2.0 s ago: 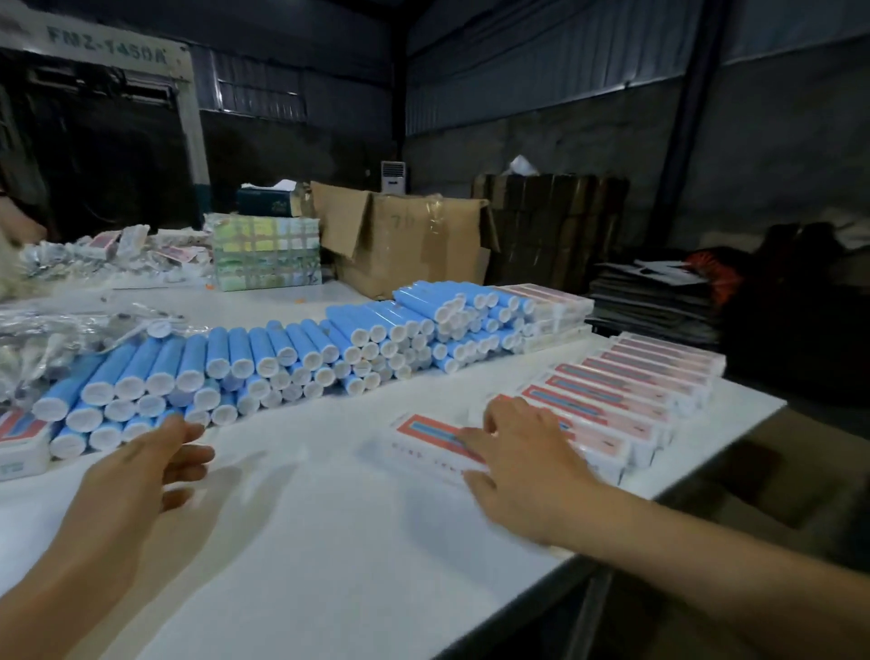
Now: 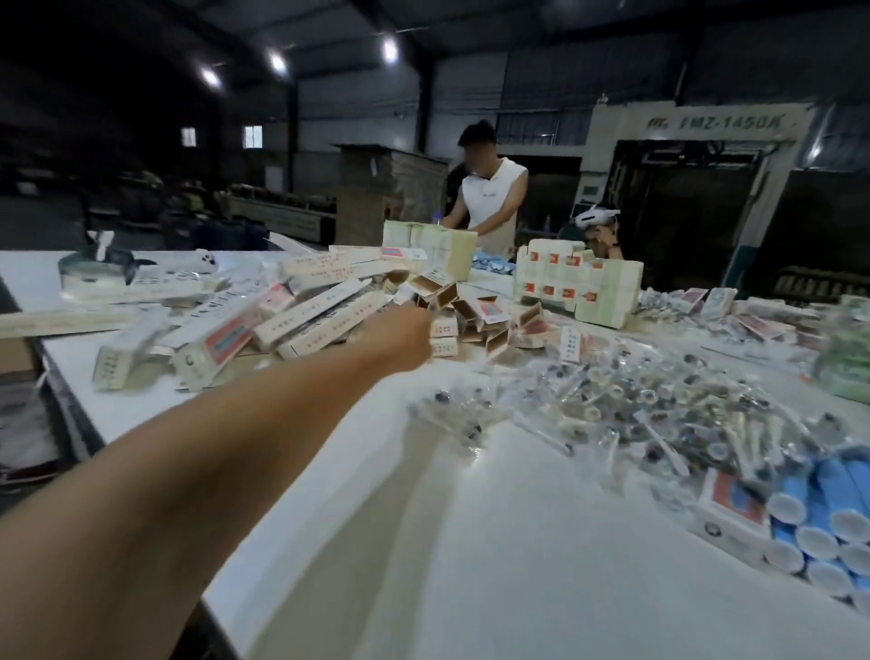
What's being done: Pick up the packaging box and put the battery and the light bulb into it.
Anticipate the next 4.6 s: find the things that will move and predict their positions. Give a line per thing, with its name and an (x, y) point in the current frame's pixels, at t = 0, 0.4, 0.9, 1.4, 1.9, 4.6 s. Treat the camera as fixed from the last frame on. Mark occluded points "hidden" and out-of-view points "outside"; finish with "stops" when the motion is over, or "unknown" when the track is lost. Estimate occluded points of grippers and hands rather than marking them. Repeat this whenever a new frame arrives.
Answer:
white and red packaging box: (310, 312) (391, 367) (574, 494) outside outside hidden

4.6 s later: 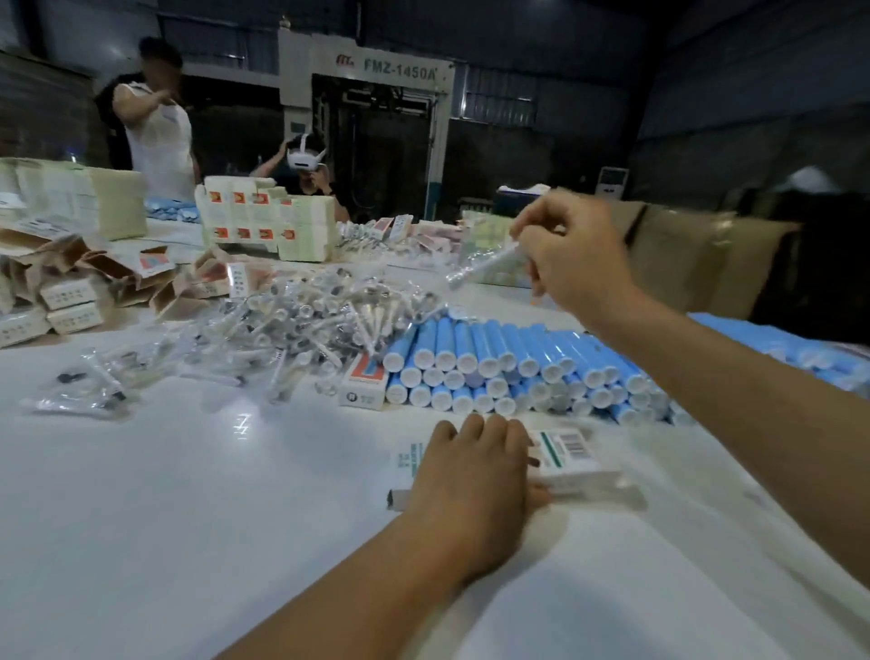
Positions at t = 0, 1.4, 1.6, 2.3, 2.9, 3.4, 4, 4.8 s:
white and red packaging box: hidden (506, 455) (511, 460) (516, 467) (534, 465) (533, 476) (539, 478) (516, 474)

